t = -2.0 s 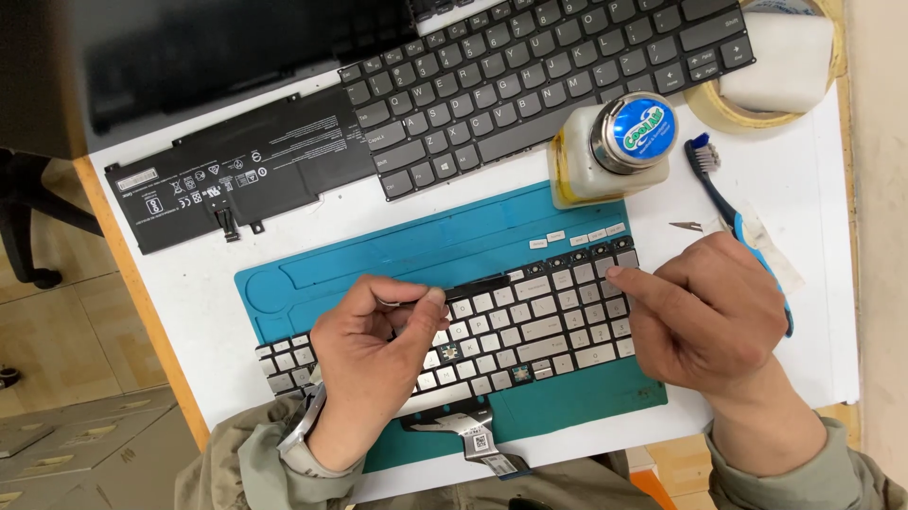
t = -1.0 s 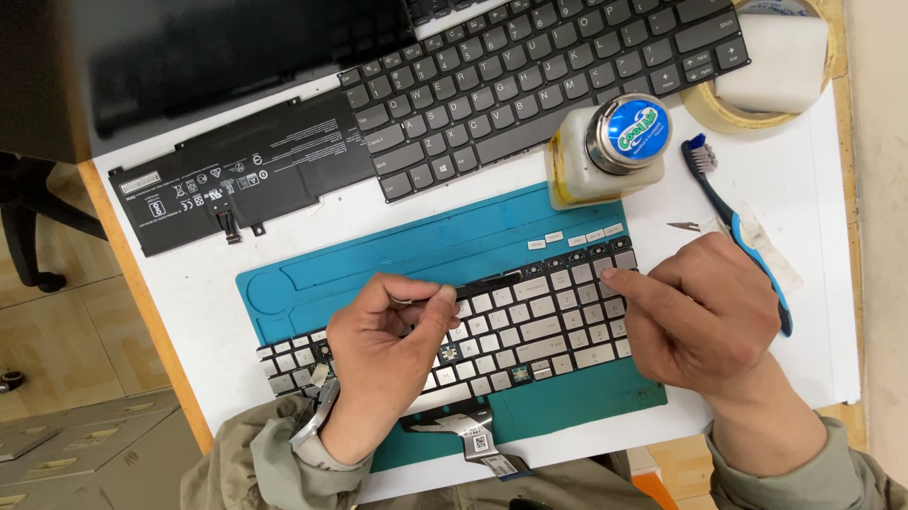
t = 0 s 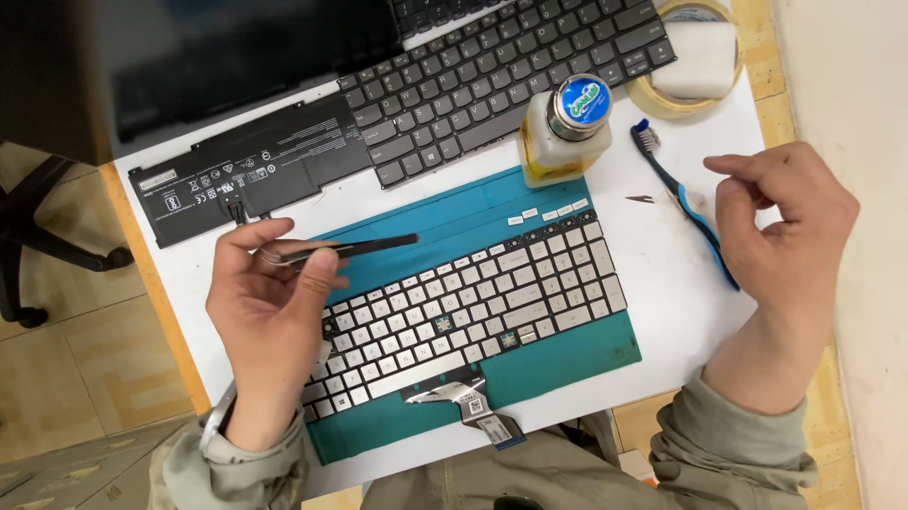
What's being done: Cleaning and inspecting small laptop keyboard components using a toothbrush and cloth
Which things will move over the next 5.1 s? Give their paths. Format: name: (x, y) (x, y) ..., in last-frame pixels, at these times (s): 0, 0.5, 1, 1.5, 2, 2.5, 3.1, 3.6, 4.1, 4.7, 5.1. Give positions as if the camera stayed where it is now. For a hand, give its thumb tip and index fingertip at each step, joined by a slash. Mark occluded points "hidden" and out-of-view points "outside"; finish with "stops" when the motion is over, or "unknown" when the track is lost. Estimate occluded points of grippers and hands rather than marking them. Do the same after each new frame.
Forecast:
black tweezers: (340, 249) (313, 252) stops
blue toothbrush: (685, 203) (686, 200) (682, 179) (664, 186) stops
crumpled white tissue: (691, 220) (691, 220) (681, 208) (683, 204) (756, 162) (682, 200) stops
white folded cloth pad: (695, 60) (695, 60) (695, 60) (695, 60) (695, 60) (697, 64) (712, 53) (819, 27) (683, 290) (529, 257) (523, 254)
left hand: (326, 252)/(288, 231) (290, 260)/(265, 251) (303, 283)/(273, 259) (283, 277)/(270, 264) (266, 278)/(261, 269) (252, 283)/(247, 274) (247, 285)/(243, 278) (242, 287)/(242, 281) (237, 291)/(236, 291) (243, 289)/(245, 291) (246, 289)/(246, 291)
right hand: (741, 183)/(711, 164) (701, 225)/(702, 211) (679, 213)/(691, 175) (698, 198)/(682, 181) (764, 173)/(728, 171) (681, 114)/(703, 28) (708, 78)/(717, 33) (817, 35)/outside (656, 299)/(645, 277) (519, 269)/(506, 241) (509, 259)/(498, 237)

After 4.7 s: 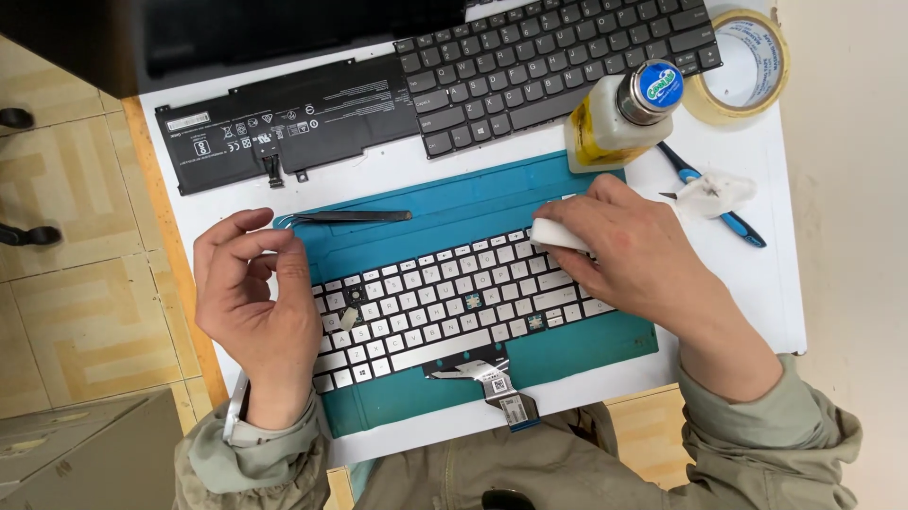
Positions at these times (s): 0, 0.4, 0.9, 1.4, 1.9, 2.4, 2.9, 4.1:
white folded cloth pad: (565, 237) (563, 230) (560, 237) (557, 237) (550, 236) (538, 243) (531, 238) (569, 231)
left hand: (284, 237)/(291, 238) (286, 238)/(290, 239) (284, 239)/(292, 241) (284, 241)/(290, 240) (285, 241)/(292, 240) (294, 232)/(297, 237) (276, 235)/(275, 238) (251, 236)/(246, 236)
right hand: (556, 246)/(548, 217) (551, 234)/(545, 211) (551, 235)/(544, 213) (549, 235)/(539, 212) (546, 239)/(533, 210) (534, 244)/(519, 217) (527, 251)/(513, 222) (559, 228)/(553, 213)

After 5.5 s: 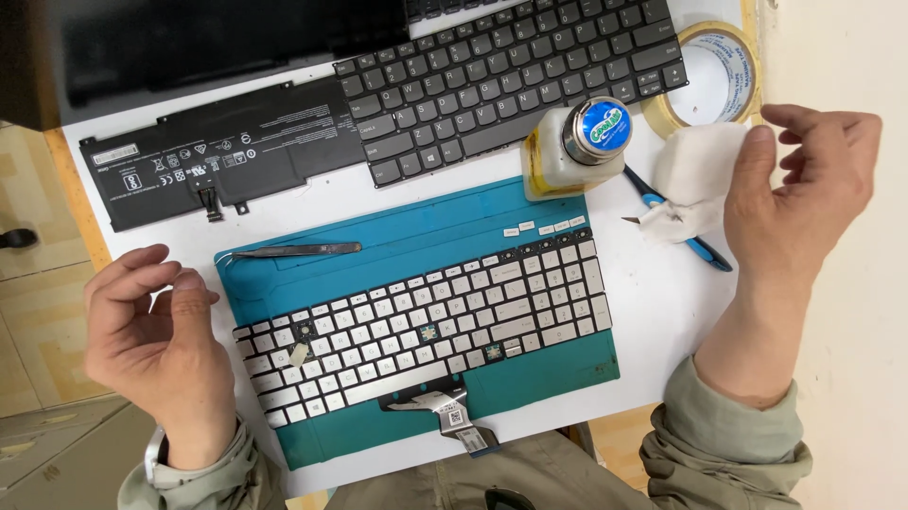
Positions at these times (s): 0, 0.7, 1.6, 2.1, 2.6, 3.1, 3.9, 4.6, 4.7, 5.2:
blue toothbrush: (657, 205) (657, 205) (657, 205) (676, 207) (727, 230) (756, 266) (495, 281) (497, 295) (521, 276) (516, 282)
crumpled white tissue: (680, 221) (680, 221) (680, 221) (680, 221) (733, 269) (678, 249) stops
small silver keycap: (511, 232) (507, 227) (426, 307) (397, 292) (390, 289) (399, 292) (385, 301) (373, 311) (375, 303) (369, 313)
left hand: (187, 275)/(173, 274) (195, 276)/(195, 275) (424, 325)/(420, 308) (396, 314)/(392, 290) (391, 310)/(386, 286) (396, 314)/(394, 288) (372, 313)/(376, 293) (364, 318)/(372, 301) (364, 316)/(366, 301) (355, 321)/(356, 308)
right hand: (766, 132)/(766, 108) (510, 227)/(530, 236) (433, 307)/(426, 315) (703, 247)/(717, 231) (786, 295)/(779, 275) (764, 329)/(715, 296) (507, 293)/(502, 273) (515, 289)/(504, 271) (539, 263)/(533, 254) (532, 276)/(524, 260)

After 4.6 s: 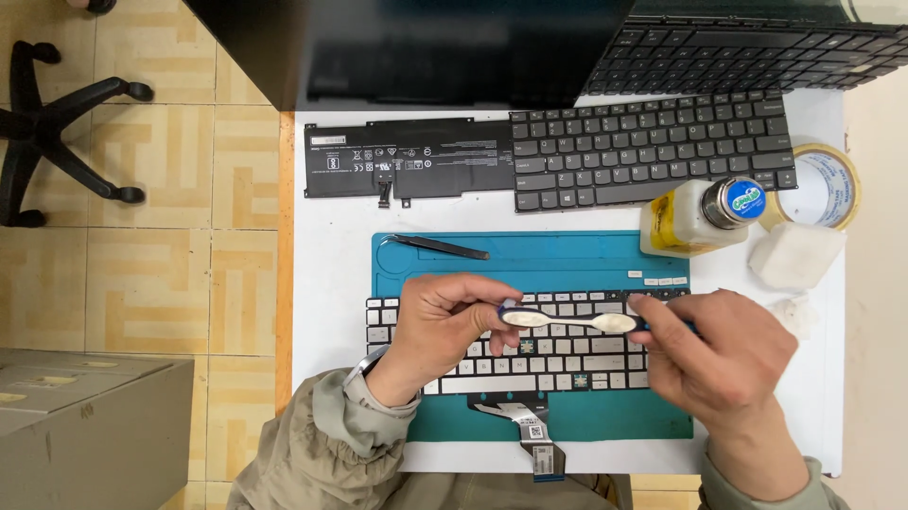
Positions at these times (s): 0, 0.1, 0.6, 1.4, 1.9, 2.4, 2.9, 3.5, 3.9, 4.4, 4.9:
blue toothbrush: (616, 323) (642, 311) (633, 315) (612, 329) (625, 319) (623, 318) (632, 318) (651, 305) (613, 328) (629, 305) (621, 306)
small silver keycap: (501, 312) (505, 306) (505, 309) (501, 310) (501, 310) (501, 306) (497, 291) (501, 293) (498, 305) (496, 313) (493, 297)
left hand: (509, 311)/(517, 299) (507, 310)/(516, 296) (507, 310)/(516, 298) (506, 311)/(511, 299) (506, 312)/(512, 299) (505, 308)/(512, 296) (501, 305)/(510, 284) (496, 300)/(511, 289) (499, 305)/(503, 289) (498, 309)/(496, 291) (493, 300)/(496, 293)
right hand: (650, 315)/(636, 300) (676, 297)/(666, 291) (665, 308)/(654, 295) (635, 333)/(630, 311) (650, 317)/(644, 298) (649, 316)/(642, 298) (660, 324)/(653, 300) (675, 315)/(670, 288) (639, 336)/(630, 310) (653, 314)/(643, 292) (645, 317)/(636, 297)

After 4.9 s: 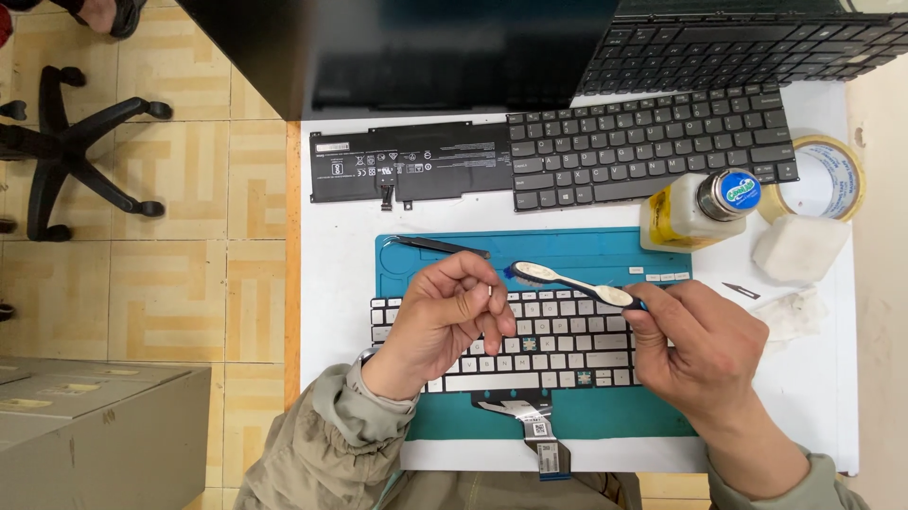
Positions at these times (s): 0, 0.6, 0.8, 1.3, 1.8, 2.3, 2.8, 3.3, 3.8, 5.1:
blue toothbrush: (616, 296) (595, 305) (601, 296) (602, 295) (597, 287) (601, 283) (598, 286) (620, 286) (594, 289) (600, 290)
small silver keycap: (490, 290) (495, 288) (496, 287) (501, 284) (494, 274) (494, 269) (494, 276) stops
left hand: (490, 293)/(493, 287) (488, 291)/(502, 278) (490, 283)/(498, 280) (501, 296)/(503, 270) (500, 287)/(499, 258) (496, 276)/(499, 260) (496, 280)/(501, 266) (494, 276)/(492, 265) stops
right hand: (640, 306)/(632, 288) (620, 312)/(612, 296) (625, 305)/(618, 287) (627, 300)/(619, 282) (618, 298)/(612, 278) (622, 291)/(616, 273) (621, 290)/(618, 274) (639, 294)/(634, 267) (619, 297)/(613, 277) (622, 294)/(620, 276)

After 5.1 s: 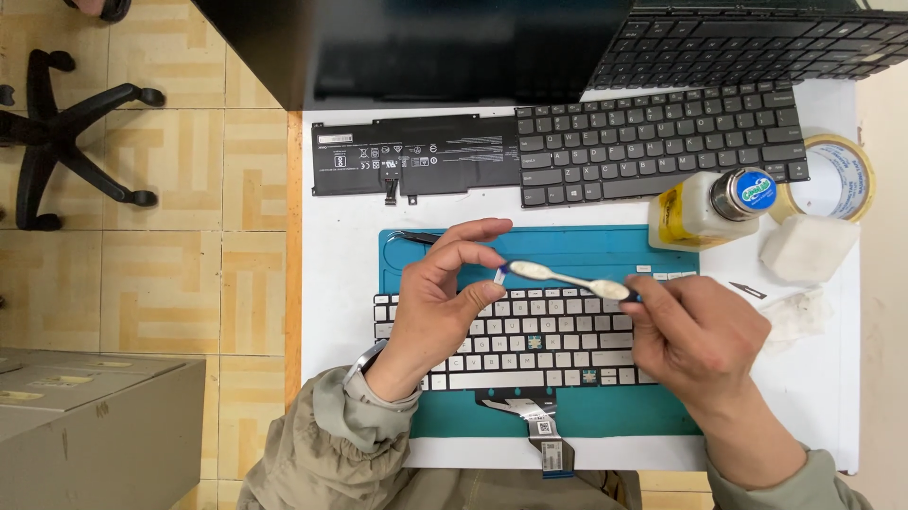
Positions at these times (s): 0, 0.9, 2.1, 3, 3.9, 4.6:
blue toothbrush: (611, 290) (625, 284) (870, 355) (723, 315) stops
small silver keycap: (499, 276) (506, 274) (468, 263) (500, 270) (497, 272) (530, 311)
left hand: (505, 283)/(502, 267) (510, 288)/(515, 272) (470, 269)/(471, 262) (501, 281)/(500, 257) (499, 281)/(497, 275) (527, 308)/(531, 308)
right hand: (635, 295)/(632, 276) (648, 294)/(645, 271) (864, 372)/(877, 360) (760, 295)/(760, 283) (752, 292)/(754, 298) (649, 317)/(624, 322)

